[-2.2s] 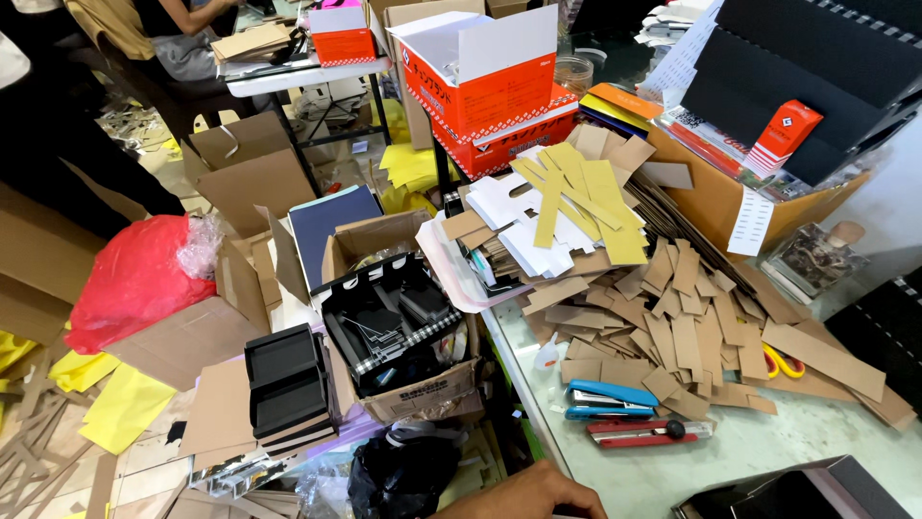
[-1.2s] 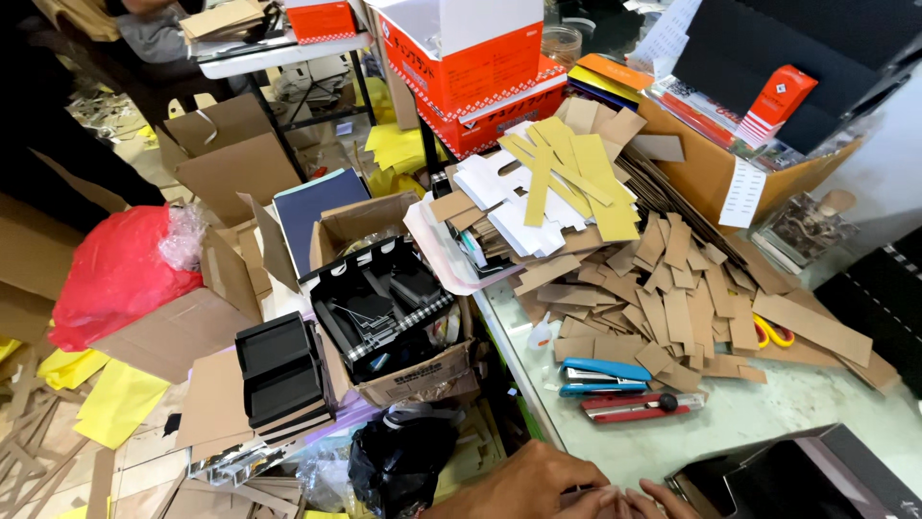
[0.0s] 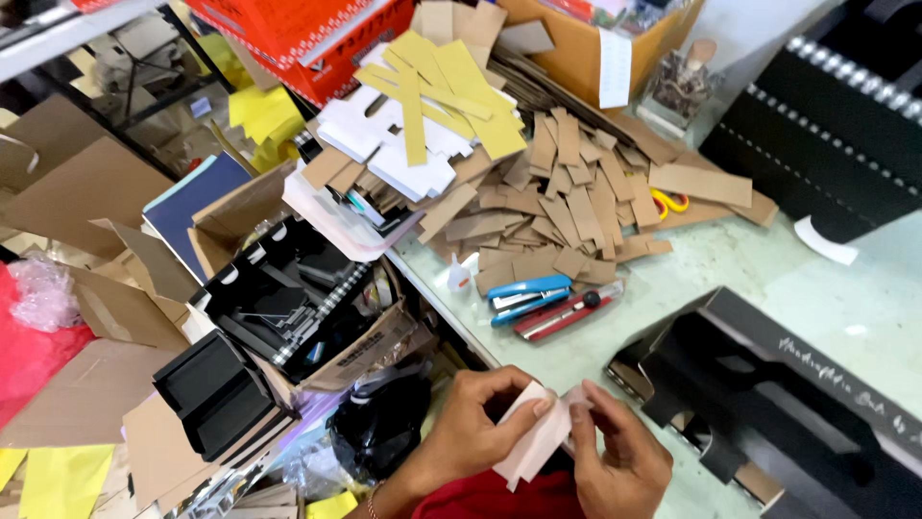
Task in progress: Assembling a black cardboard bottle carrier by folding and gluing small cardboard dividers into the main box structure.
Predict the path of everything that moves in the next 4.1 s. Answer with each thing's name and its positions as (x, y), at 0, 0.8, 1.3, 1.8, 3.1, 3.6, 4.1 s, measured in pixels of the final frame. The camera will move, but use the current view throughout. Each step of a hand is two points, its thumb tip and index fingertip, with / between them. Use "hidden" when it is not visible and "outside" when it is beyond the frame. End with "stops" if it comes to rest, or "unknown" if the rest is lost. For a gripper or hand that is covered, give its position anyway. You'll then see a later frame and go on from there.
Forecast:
white tissue paper: (536, 430) (574, 394) (585, 398) (588, 397) hidden (618, 390) hidden
left hand: (548, 401)/(543, 404) (558, 401)/(542, 410) (607, 378)/(585, 397) (577, 403)/(550, 423) (602, 382)/(576, 353) (594, 408)/(578, 361) (560, 401)/(566, 374)
right hand: (578, 402)/(590, 383) (574, 405)/(575, 360) (602, 392)/(594, 358) (596, 380)/(589, 353) unknown

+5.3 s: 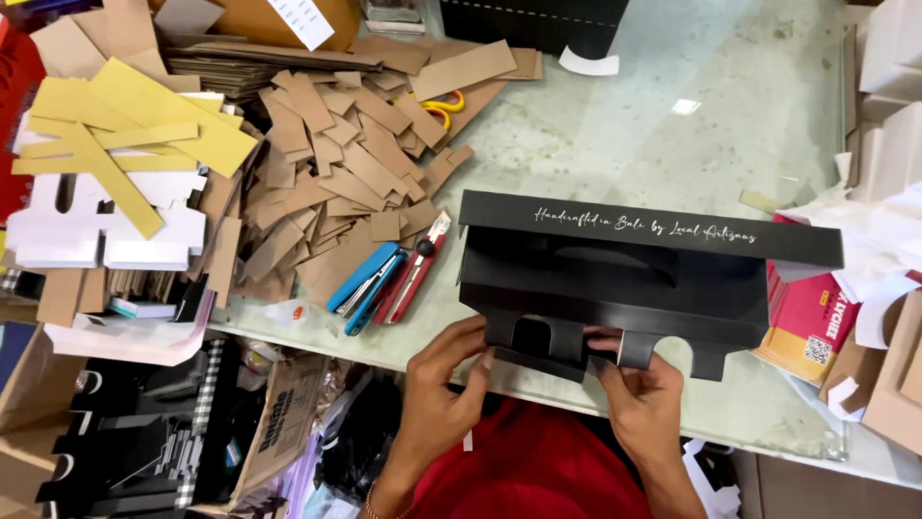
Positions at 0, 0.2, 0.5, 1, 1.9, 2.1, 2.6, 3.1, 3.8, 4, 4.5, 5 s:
black cardboard bottle carrier with white lettering: (619, 277) (617, 277) (620, 279) (614, 280) (604, 275) (601, 274) (633, 234) (588, 284) (580, 285) (581, 286) (588, 284) (586, 279)
small white glue bottle with orange label: (288, 311) (288, 311) (288, 311) (288, 311) (288, 311) (288, 311) (288, 311) (461, 385) hidden hidden hidden hidden
small black cardboard divider: (540, 356) (527, 355) (538, 364) (568, 354) (651, 356) (645, 354) (674, 355) (648, 416) (660, 415) (659, 417) (657, 419) (652, 421)
left hand: (487, 358)/(501, 346) (470, 350)/(480, 325) (488, 351)/(479, 316) (534, 374)/(527, 375) (632, 380)/(642, 341) (584, 360)/(633, 341) (297, 334)/(222, 346) (463, 385)/(439, 360) (624, 363)/(624, 362) (622, 361)/(614, 360) (620, 361)/(614, 353) (604, 359)/(592, 341)
right hand: (606, 366)/(590, 353) (598, 367)/(584, 346) (611, 386)/(592, 368) (616, 367)/(635, 339) (665, 357)/(667, 356) (664, 362)/(676, 377) (717, 310)/(724, 310) (686, 382)/(694, 377) (686, 387)/(681, 327) (685, 388)/(680, 327) (684, 386)/(681, 378) (680, 386)/(683, 380)

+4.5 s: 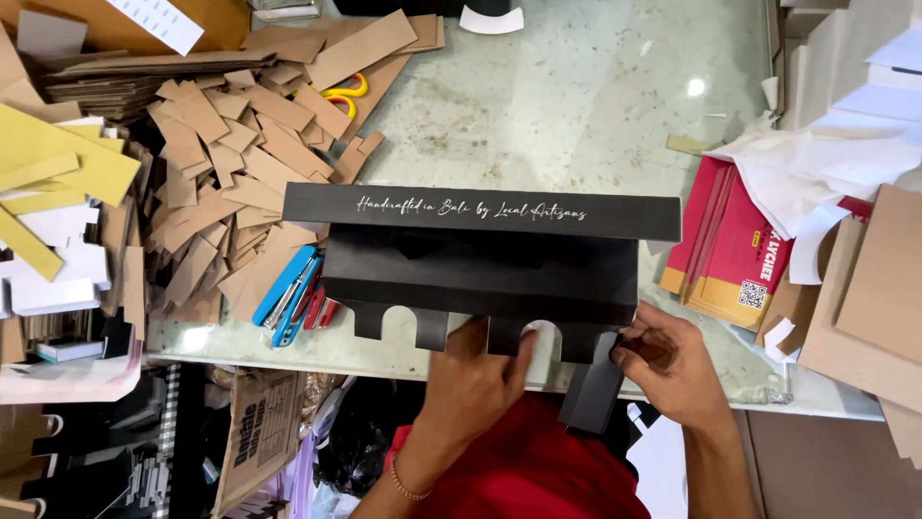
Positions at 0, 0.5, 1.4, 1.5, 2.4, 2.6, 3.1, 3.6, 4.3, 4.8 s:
black cardboard bottle carrier with white lettering: (481, 265) (482, 259) (478, 262) (480, 259) (489, 255) (494, 258) (494, 258) (494, 258) (493, 251) (491, 245)
small white glue bottle with orange label: hidden hidden hidden hidden (405, 352) (265, 390) (226, 352) (234, 349) stops
small black cardboard divider: (594, 386) (595, 388) (594, 389) (595, 389) (592, 379) (584, 372) (534, 348) (550, 332) (550, 321) (546, 317)
left hand: (535, 337)/(530, 329) (520, 338)/(508, 320) (552, 339)/(523, 360) (561, 343)/(549, 325) (408, 373)/(399, 359) (283, 389)/(260, 373) (229, 346)/(198, 347) (277, 436)/(244, 413) (508, 354)/(485, 310) (506, 349)/(481, 309)
right hand: (618, 349)/(613, 342) (618, 350)/(620, 342) (616, 350)/(621, 344) (617, 351)/(618, 342) (619, 351)/(627, 331) (617, 360)/(639, 316) (583, 366)/(594, 361) (593, 354)/(601, 334) (590, 340)/(615, 315) (579, 332)/(593, 308)

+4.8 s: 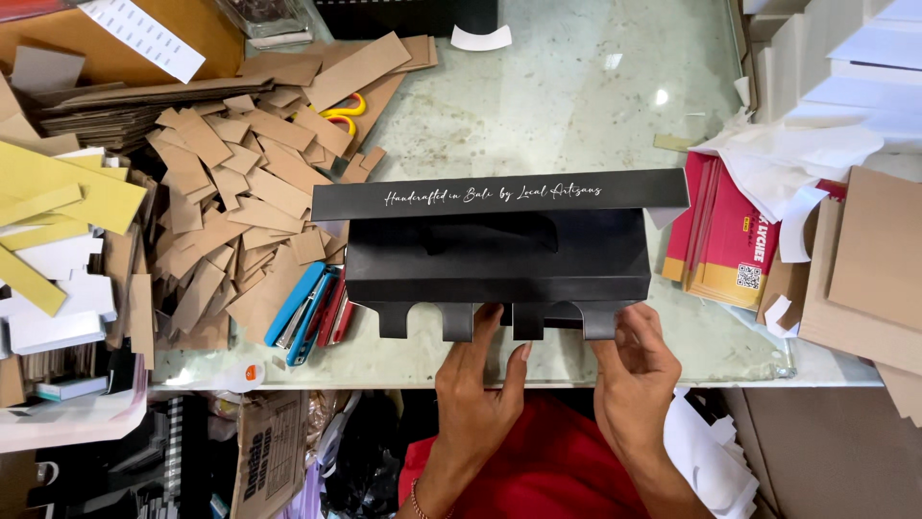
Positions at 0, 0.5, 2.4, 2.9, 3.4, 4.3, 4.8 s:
small black cardboard divider: (559, 316) (556, 319) (329, 329) stops
small black cardboard divider: hidden hidden hidden hidden (323, 460) (530, 369) (506, 375)
left hand: (525, 349)/(499, 311) (522, 352)/(500, 320) (148, 441)/(112, 453) (102, 478)/(109, 471) outside (508, 365)/(518, 363) (490, 370)/(498, 364)
right hand: (592, 327)/(603, 303) (596, 328)/(613, 306) (541, 313)/(540, 289) unknown

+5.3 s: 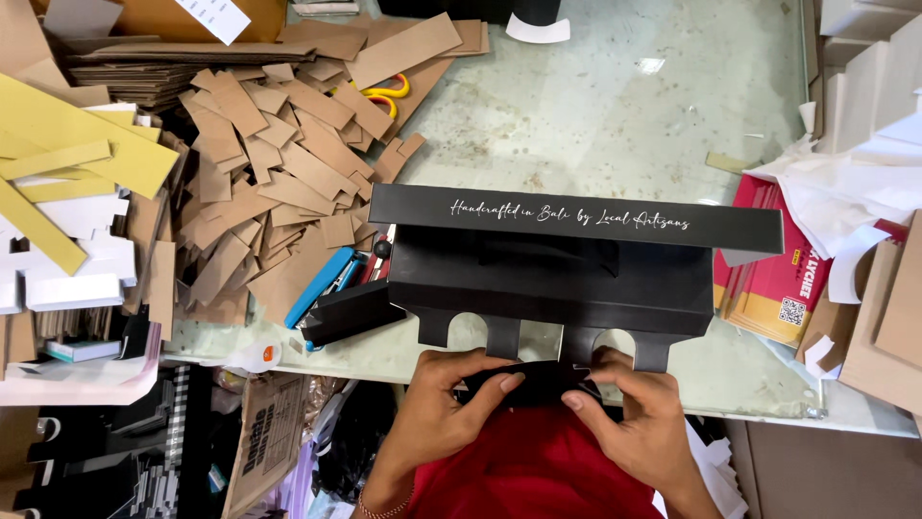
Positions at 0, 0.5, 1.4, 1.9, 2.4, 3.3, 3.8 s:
small black cardboard divider: (530, 383) (527, 378) (529, 375) (536, 374) (557, 379) (571, 378) (566, 363)
left hand: (518, 376)/(524, 372) (518, 375)/(524, 369) (510, 376)/(517, 367) (517, 375)/(520, 367) (542, 395)/(549, 350) (540, 400)/(532, 383) (509, 361)/(513, 347)
right hand: (563, 397)/(575, 381) (572, 370)/(594, 351) (581, 379)/(585, 376) (565, 376)/(569, 341) (564, 385)/(571, 376) (590, 365)/(611, 357) (564, 367)/(592, 364)

